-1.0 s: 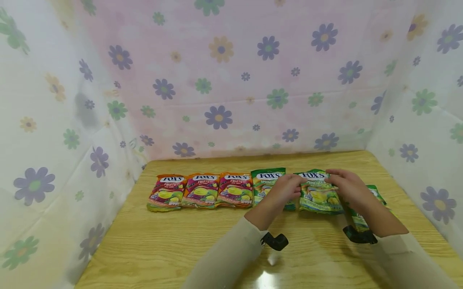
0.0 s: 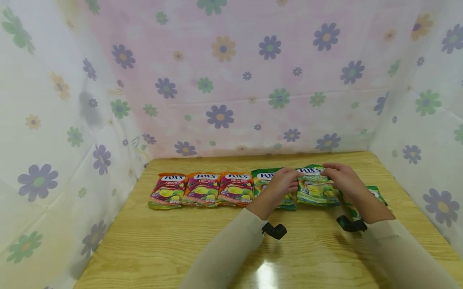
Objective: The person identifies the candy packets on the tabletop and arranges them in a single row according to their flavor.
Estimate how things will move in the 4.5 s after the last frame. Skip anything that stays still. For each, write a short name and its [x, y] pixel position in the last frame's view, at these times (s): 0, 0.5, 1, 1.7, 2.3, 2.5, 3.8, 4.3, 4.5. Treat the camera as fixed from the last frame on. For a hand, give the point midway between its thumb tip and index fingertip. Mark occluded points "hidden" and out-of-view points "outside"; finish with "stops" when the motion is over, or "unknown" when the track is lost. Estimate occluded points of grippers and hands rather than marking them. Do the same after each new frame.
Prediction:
left hand: [297, 172] [295, 174] [294, 174] [292, 174] [299, 174] [299, 175] [317, 182] [341, 199] [340, 199]
right hand: [316, 166] [314, 168] [312, 169] [310, 171] [313, 172] [313, 173] [338, 170] [365, 176] [380, 178]

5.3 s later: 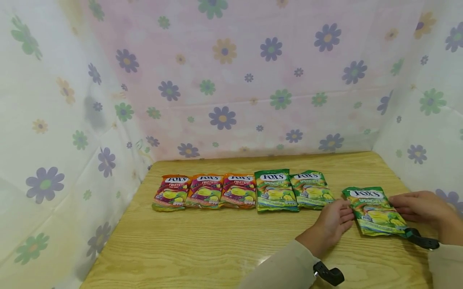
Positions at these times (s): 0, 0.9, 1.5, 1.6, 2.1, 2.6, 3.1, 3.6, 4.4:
green Fox's candy packet: [374, 211] [375, 210] [372, 206] [372, 204] [367, 188] [364, 178] [354, 179] [350, 184] [349, 185]
left hand: [346, 202] [349, 203] [350, 200] [349, 198] [344, 183] [339, 174] [331, 176] [329, 178] [329, 179]
right hand: [385, 199] [380, 198] [379, 192] [379, 190] [373, 178] unknown

